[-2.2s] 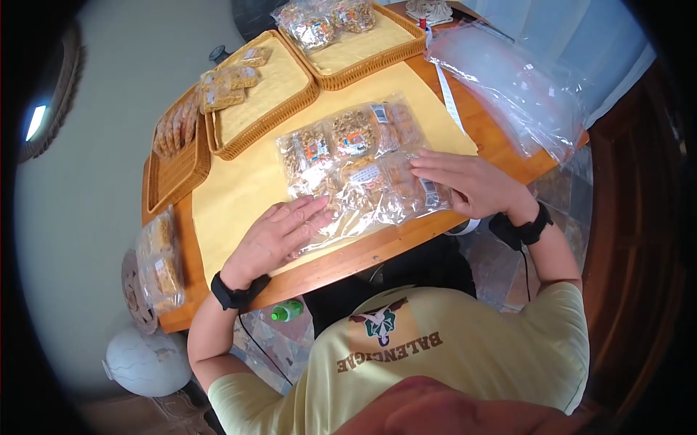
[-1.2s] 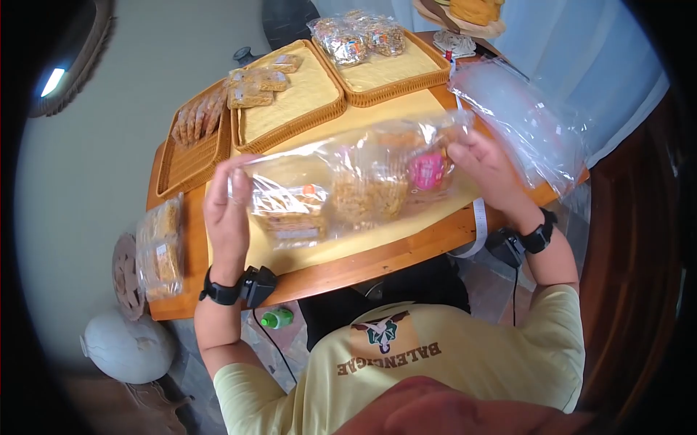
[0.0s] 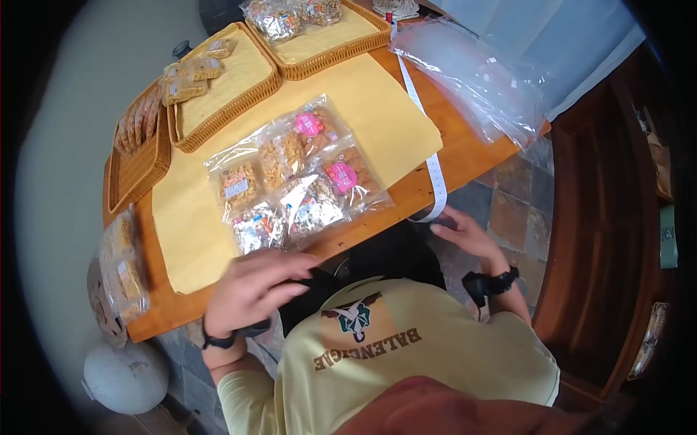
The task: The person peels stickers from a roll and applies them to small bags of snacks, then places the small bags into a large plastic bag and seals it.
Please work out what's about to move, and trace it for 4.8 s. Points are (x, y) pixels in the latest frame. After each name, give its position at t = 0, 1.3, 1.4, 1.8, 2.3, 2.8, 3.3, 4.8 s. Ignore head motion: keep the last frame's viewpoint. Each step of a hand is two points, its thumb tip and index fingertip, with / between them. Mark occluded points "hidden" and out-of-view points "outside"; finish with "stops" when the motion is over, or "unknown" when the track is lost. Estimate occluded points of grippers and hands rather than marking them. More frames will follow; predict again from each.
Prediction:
long white sticker strip: (437, 185) (411, 212) (410, 215) (411, 198) (395, 191) (386, 232) (408, 84) (408, 84)
small white sticker: hidden hidden hidden hidden (367, 251) (372, 232) hidden (231, 172)
left hand: (303, 288)/(309, 265) (370, 270)/(372, 264) (368, 270)/(369, 266) (367, 262)/(368, 258) (360, 256)/(365, 249) (351, 270)/(352, 258) (263, 253)/(262, 226) (225, 182)/(222, 169)
right hand: (433, 228)/(426, 210) (428, 196)/(404, 198) (429, 203)/(410, 216) (391, 260)/(390, 251) (373, 260)/(369, 243) (380, 235)/(379, 229) (300, 191)/(298, 189) (233, 163)/(242, 170)

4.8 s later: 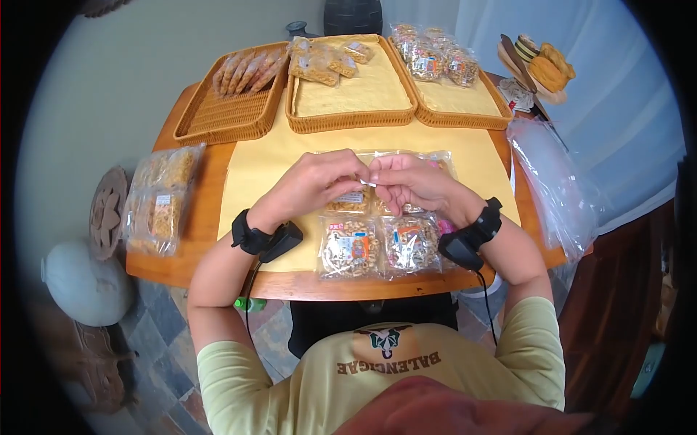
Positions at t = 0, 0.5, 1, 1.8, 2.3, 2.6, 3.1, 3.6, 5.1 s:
small white sticker: (367, 183) (355, 187) (349, 193) (350, 195) (353, 198) (351, 197) stops
left hand: (359, 188)/(365, 176) (347, 179)/(344, 173) (343, 181)/(343, 188) (337, 180)/(344, 193) (341, 181)/(348, 194) (341, 182)/(346, 195) (342, 181)/(345, 194) (343, 185)/(346, 194) (323, 156)/(323, 164)
right hand: (371, 175)/(373, 185) (378, 161)/(365, 171) (374, 197)/(362, 192) (373, 201)/(361, 191) (368, 198)/(364, 193) (366, 198)/(366, 195) (367, 199)/(360, 191) (368, 199)/(361, 195) (507, 106)/(512, 103)

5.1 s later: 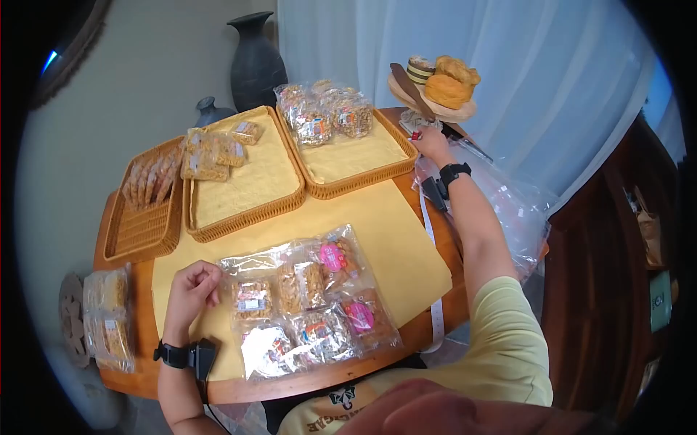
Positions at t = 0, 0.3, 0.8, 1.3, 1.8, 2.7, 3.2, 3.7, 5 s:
small red and grey stamp: (416, 136) (415, 136) (453, 169) (251, 277) (239, 277) (254, 286) (245, 297) (246, 298) (242, 254)
small grey stamp cap: hidden hidden hidden (233, 291) (222, 282) (206, 284) hidden hidden hidden
left hand: (217, 272)/(220, 278) (216, 273)/(219, 279) (211, 272)/(214, 277) (241, 310)/(231, 287) (231, 295)/(219, 281) (198, 267)/(210, 293) (210, 258)/(210, 285) (211, 260)/(213, 285) (210, 267)/(214, 282)
right hand: (412, 141)/(417, 134) (414, 140)/(418, 134) (440, 153)/(442, 154) (250, 281)/(251, 273) (234, 279)/(238, 269) (256, 296)/(251, 284) (245, 306)/(245, 295) (247, 305)/(243, 295) (238, 260)/(242, 258)

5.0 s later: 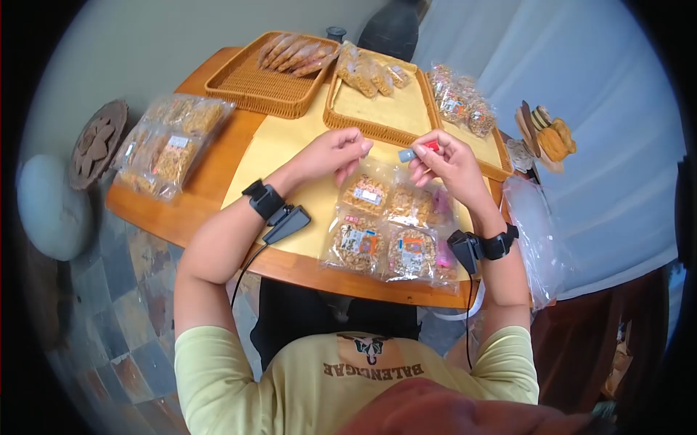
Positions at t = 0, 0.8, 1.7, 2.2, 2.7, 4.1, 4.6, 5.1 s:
large clear bag filled with snack packets: (392, 223) (392, 223) (392, 223) (392, 223) (392, 223) (395, 223) (341, 202) (161, 121)
small white sticker: (369, 196) (369, 196) (369, 196) (369, 196) (369, 196) (369, 196) (301, 174) hidden
small red and grey stamp: (419, 150) (402, 159) (532, 172) (514, 164) (515, 166) hidden hidden hidden
left hand: (368, 144)/(356, 159) (376, 163)/(376, 155) (359, 151)/(364, 145) (342, 142)/(345, 144) (291, 120)/(288, 106) (361, 201)/(344, 197) (284, 185)/(278, 173) (123, 104)/(123, 94)
right hand: (415, 151)/(412, 153) (398, 163)/(395, 154) (524, 168)/(524, 177) (508, 160)/(513, 167) (515, 171)/(522, 164) (444, 216)/(445, 221) (412, 196)/(408, 177) (191, 102)/(193, 107)

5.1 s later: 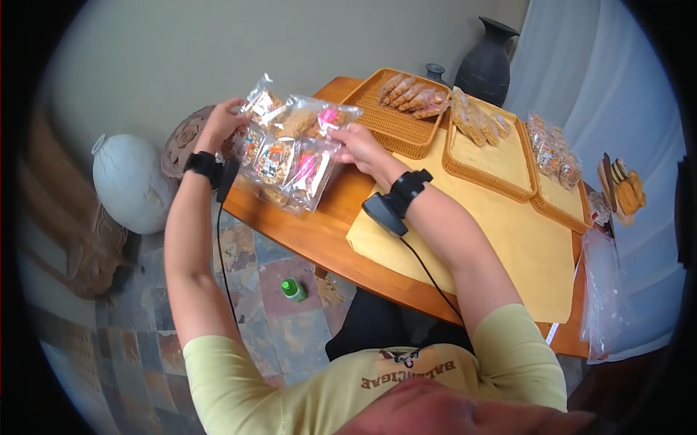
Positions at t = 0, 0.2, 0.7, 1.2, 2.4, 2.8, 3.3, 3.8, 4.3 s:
empty clear zip bag: (602, 291) (602, 291) (602, 291) (602, 291) (602, 295) (592, 294) (594, 296) (620, 323) (526, 288)
left hand: (250, 115)/(249, 106) (255, 132)/(257, 124) (243, 115)/(240, 101) (434, 308)/(457, 283) (462, 304)/(471, 293) (476, 324)/(485, 317) (530, 349)/(550, 343) (568, 328)/(581, 323) (524, 337)/(535, 286)
right hand: (328, 129)/(327, 134) (328, 140)/(329, 151) (390, 210)/(390, 217) (546, 322)/(551, 309) (572, 322)/(578, 319) (575, 328)/(581, 320) (612, 329)/(618, 320) (630, 378)/(635, 376) (546, 351)/(554, 352)

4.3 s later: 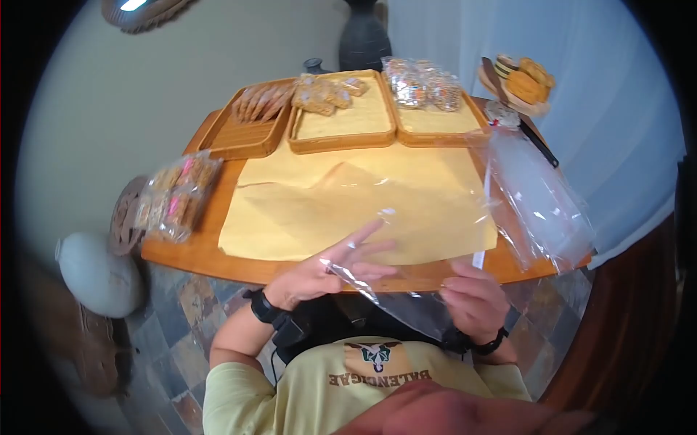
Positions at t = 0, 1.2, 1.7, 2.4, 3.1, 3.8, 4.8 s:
empty clear zip bag: (376, 228) (355, 228) (338, 233) (332, 236) (341, 235) (341, 240) (348, 236)
torn white label scrap: hidden (356, 220) (348, 237) (338, 244) hidden hidden (327, 252)
left hand: (344, 285)/(380, 223) (296, 310)/(297, 314) (342, 302)/(356, 270) (315, 302)/(327, 296) (334, 267)/(326, 253) (330, 265)/(332, 255) (316, 250)/(321, 245)
right hand: (437, 293)/(443, 292) (407, 264)/(393, 235) (397, 314)/(374, 274) (372, 253)/(359, 250) (376, 278)/(352, 242) (380, 285)/(367, 236) (387, 285)/(368, 241)

